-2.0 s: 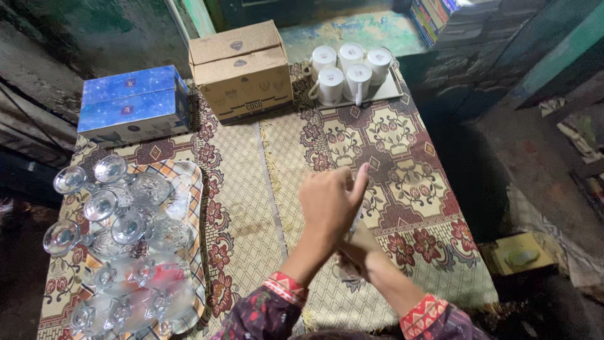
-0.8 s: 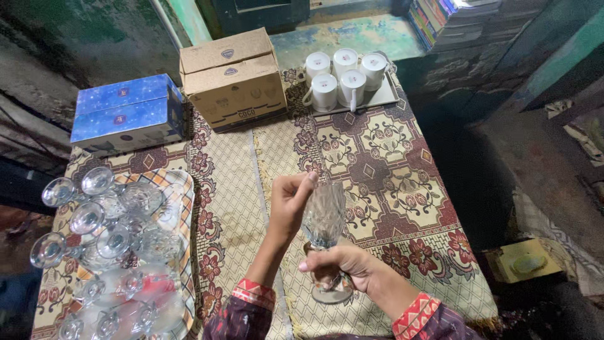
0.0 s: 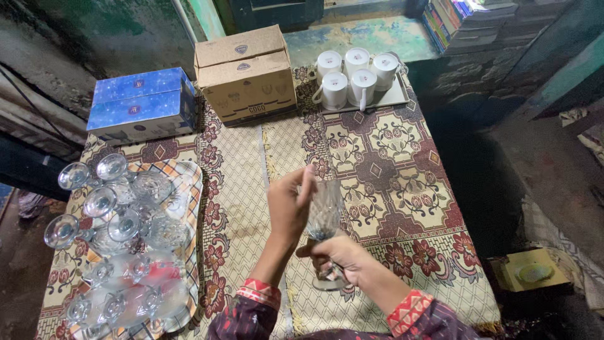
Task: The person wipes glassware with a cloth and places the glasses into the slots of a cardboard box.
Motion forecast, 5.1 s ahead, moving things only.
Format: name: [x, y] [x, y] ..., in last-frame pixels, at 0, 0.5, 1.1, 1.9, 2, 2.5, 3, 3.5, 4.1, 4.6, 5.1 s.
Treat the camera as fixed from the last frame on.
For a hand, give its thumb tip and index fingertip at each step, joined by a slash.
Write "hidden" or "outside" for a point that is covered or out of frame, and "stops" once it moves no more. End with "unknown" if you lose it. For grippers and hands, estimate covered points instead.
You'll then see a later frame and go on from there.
cut-glass goblet: [323, 225] [320, 229] [332, 230] [335, 234] [334, 238] [337, 235] [327, 236] [331, 232] [329, 230] [323, 237] [313, 234]
dark patterned cloth: [327, 268] [327, 272] [337, 276] [336, 279] [336, 286] [338, 279] [333, 284] [336, 277] [339, 273] [334, 283] [327, 276]
left hand: [309, 171]/[314, 191] [301, 171]/[298, 199] [326, 178]/[314, 204] [340, 184]/[334, 205] [335, 181]/[323, 211] [353, 194]/[315, 168] [324, 195]/[321, 160] [338, 201]/[329, 176] [340, 209]/[328, 201] [306, 220]/[332, 193] [309, 214]/[314, 188]
right hand: [302, 252]/[299, 252] [309, 258]/[308, 253] [307, 256]/[310, 243] [312, 265]/[312, 244] [318, 270]/[317, 259] [312, 255]/[316, 248] [314, 271]/[325, 262] [318, 260]/[311, 254] [315, 250]/[315, 243] [310, 274]/[318, 262] [307, 267]/[307, 248]

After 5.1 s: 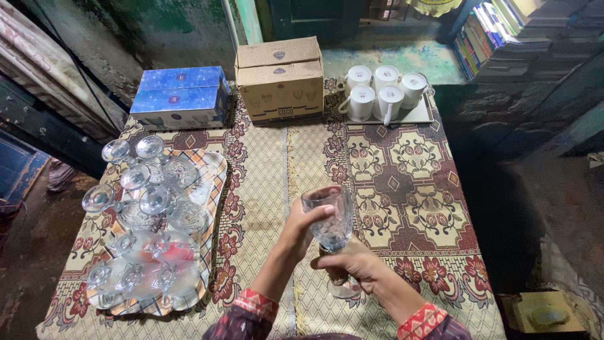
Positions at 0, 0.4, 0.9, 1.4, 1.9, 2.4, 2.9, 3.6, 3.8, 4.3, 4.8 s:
cut-glass goblet: [331, 231] [329, 230] [317, 212] [327, 214] [302, 203] [287, 197] [223, 172] [190, 156] [189, 158] [190, 161] [188, 166]
dark patterned cloth: [340, 274] [339, 268] [349, 248] [345, 258] [342, 242] [341, 242] [341, 251] stops
left hand: [332, 210]/[338, 188] [325, 202]/[332, 181] [317, 195]/[303, 174] [336, 209]/[322, 175] [293, 180]/[270, 168] [231, 184]/[251, 178] [199, 181]/[230, 171] [189, 172]/[216, 160] [194, 177]/[222, 165] [199, 185]/[229, 175] [210, 187]/[229, 177]
right hand: [321, 263]/[323, 246] [315, 256]/[321, 246] [352, 237]/[350, 236] [349, 242]/[341, 244] [336, 236]/[338, 225] [325, 237]/[327, 223] [214, 178]/[223, 150] [180, 152]/[178, 147] [176, 154]/[177, 150] [173, 157]/[180, 156] [170, 161]/[175, 158]

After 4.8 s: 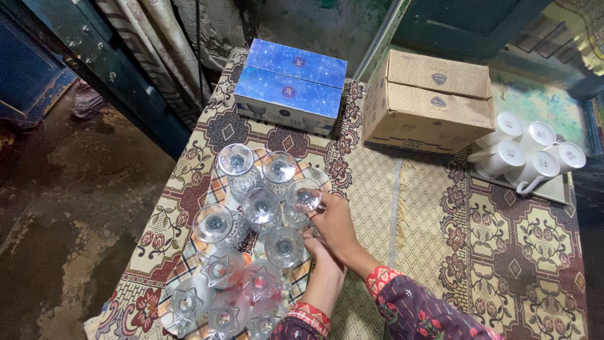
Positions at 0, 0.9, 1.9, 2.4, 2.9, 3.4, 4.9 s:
brown cardboard box with dividers: [428, 104] [428, 104] [435, 137] [432, 208] [430, 241] [430, 250] [447, 258]
left hand: [304, 221]/[326, 212] [394, 138]/[380, 126] [391, 150]/[385, 133] [377, 236]/[370, 214] [372, 276]/[367, 251] [378, 280]/[361, 248] [429, 204]/[428, 189]
right hand: [298, 208]/[300, 200] [478, 161]/[486, 152] [516, 157]/[509, 150] [514, 256]/[513, 239] [510, 298]/[512, 279] [501, 306]/[510, 288] [455, 323]/[478, 270]

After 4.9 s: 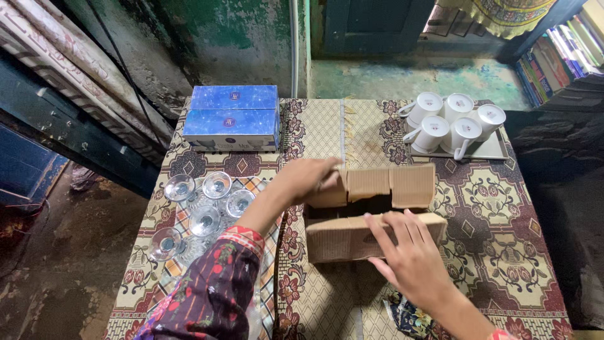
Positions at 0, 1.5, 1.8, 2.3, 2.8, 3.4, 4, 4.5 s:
cut-glass goblet: [242, 205] [242, 205] [242, 205] [256, 217] [253, 211] [250, 210] [266, 194] [318, 179]
left hand: [338, 173]/[340, 162] [317, 168]/[312, 163] [313, 180]/[309, 171] [255, 209]/[248, 189] [244, 214]/[242, 194] [247, 214]/[243, 187] [264, 203]/[257, 163] [313, 185]/[307, 158]
right hand: [370, 262]/[368, 211] [371, 316]/[370, 301] [361, 306]/[363, 294] [352, 309]/[353, 296] [341, 283]/[342, 275] [261, 229]/[264, 197] [271, 201]/[263, 180] [310, 184]/[306, 172]

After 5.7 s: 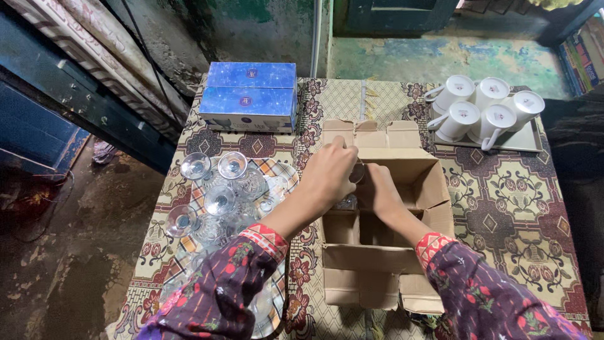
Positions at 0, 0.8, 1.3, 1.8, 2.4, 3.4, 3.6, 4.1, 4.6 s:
cut-glass goblet: [351, 186] [350, 188] [351, 189] [338, 188] stops
cut-glass goblet: [250, 239] [250, 239] [250, 239] [250, 239] [250, 239] [243, 240] [246, 237] [319, 215] [374, 218]
left hand: [350, 185]/[347, 162] [340, 196]/[340, 174] [341, 200]/[342, 164] [282, 233]/[276, 193] [249, 249]/[245, 208] [246, 249]/[241, 212] [251, 250]/[243, 209] [325, 244]/[312, 188] [375, 237]/[373, 193]
right hand: [361, 184]/[361, 167] [356, 187]/[353, 179] [358, 182]/[356, 183] [356, 191]/[358, 165] [269, 248]/[269, 209] [257, 244]/[249, 220] [260, 242]/[251, 216] [324, 222]/[315, 210] [373, 235]/[361, 218]

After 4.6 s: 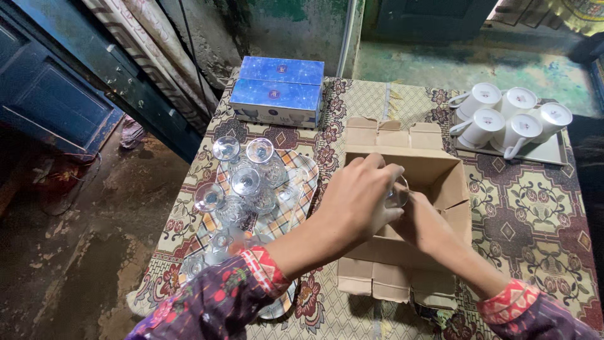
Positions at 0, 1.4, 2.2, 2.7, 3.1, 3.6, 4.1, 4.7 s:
cut-glass goblet: [394, 198] [368, 219] [357, 212] stops
cut-glass goblet: [267, 161] [267, 161] [267, 161] [267, 158] [272, 158] [282, 151] [320, 113] [456, 123]
left hand: [395, 215]/[396, 174] [359, 229]/[365, 202] [324, 194]/[319, 171] [271, 154]/[260, 127] [271, 156]/[268, 132] [279, 146]/[277, 128] [316, 112]/[309, 90] [456, 129]/[456, 88]
right hand: [391, 219]/[380, 202] [379, 218]/[377, 211] [379, 204]/[375, 196] [316, 166]/[317, 143] [289, 170]/[295, 142] [276, 169]/[283, 148] [307, 138]/[306, 116] [437, 134]/[436, 126]

